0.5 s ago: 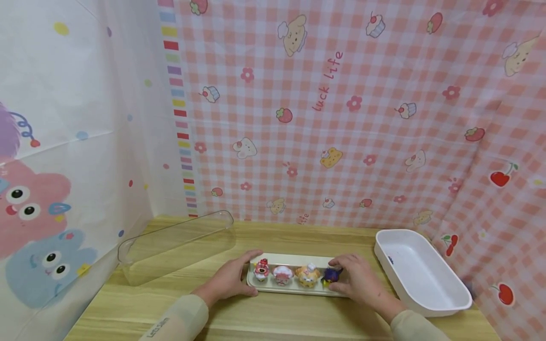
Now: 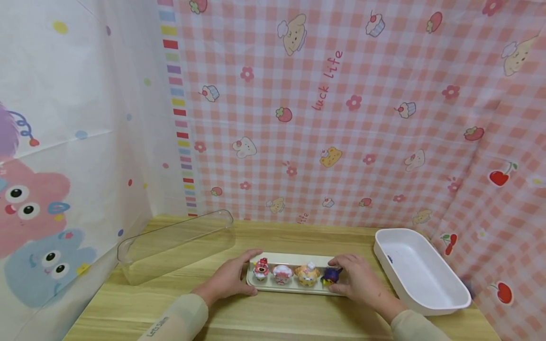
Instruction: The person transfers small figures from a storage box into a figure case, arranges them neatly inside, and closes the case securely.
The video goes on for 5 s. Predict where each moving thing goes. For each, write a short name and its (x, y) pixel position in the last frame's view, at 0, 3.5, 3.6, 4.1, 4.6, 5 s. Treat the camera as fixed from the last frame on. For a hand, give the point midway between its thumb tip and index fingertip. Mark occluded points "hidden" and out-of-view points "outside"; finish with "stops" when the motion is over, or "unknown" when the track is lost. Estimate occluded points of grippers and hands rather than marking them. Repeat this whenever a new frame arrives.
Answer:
small dark blue figure: hidden hidden (405, 264) (407, 278) (407, 281) (406, 272)

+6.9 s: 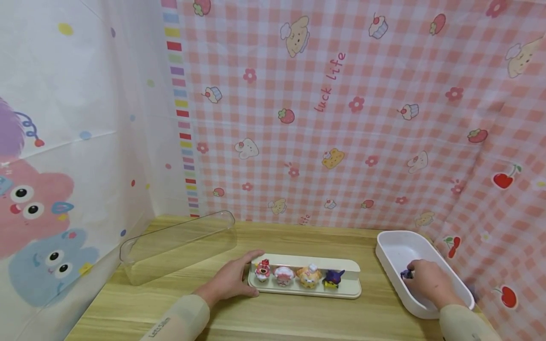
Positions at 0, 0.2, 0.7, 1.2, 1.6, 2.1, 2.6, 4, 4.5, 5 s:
small dark blue figure: (407, 275) (407, 274) (406, 257) (377, 269) (357, 284) (348, 284) stops
left hand: (261, 267) (261, 268) (261, 268) (261, 267) (261, 267) (261, 267) (261, 268) (238, 263) (172, 243) (162, 244)
right hand: (397, 271) (397, 270) (397, 253) (370, 266) (352, 281) (342, 281) (342, 280) (353, 273) (360, 268) (361, 270)

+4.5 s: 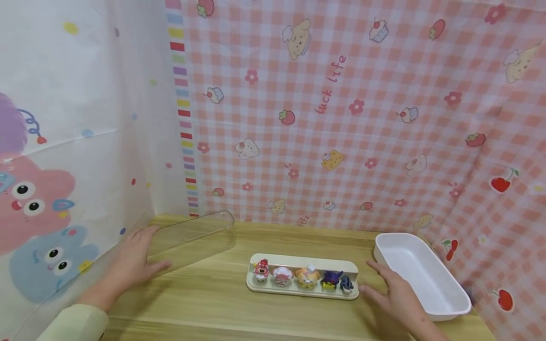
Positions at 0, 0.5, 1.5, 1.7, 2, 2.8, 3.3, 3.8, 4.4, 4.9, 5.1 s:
clear plastic case lid: (178, 246) (178, 247) (185, 235) (201, 228) (236, 225) (299, 241) (306, 238) (311, 252) (311, 256) stops
left hand: (171, 242) (161, 242) (165, 241) (178, 233) (204, 227) (256, 235) (253, 227) (257, 239) (261, 243) stops
right hand: (358, 269) (359, 271) (361, 270) (361, 260) (354, 244) (336, 237) (352, 237) (353, 245) (352, 252) stops

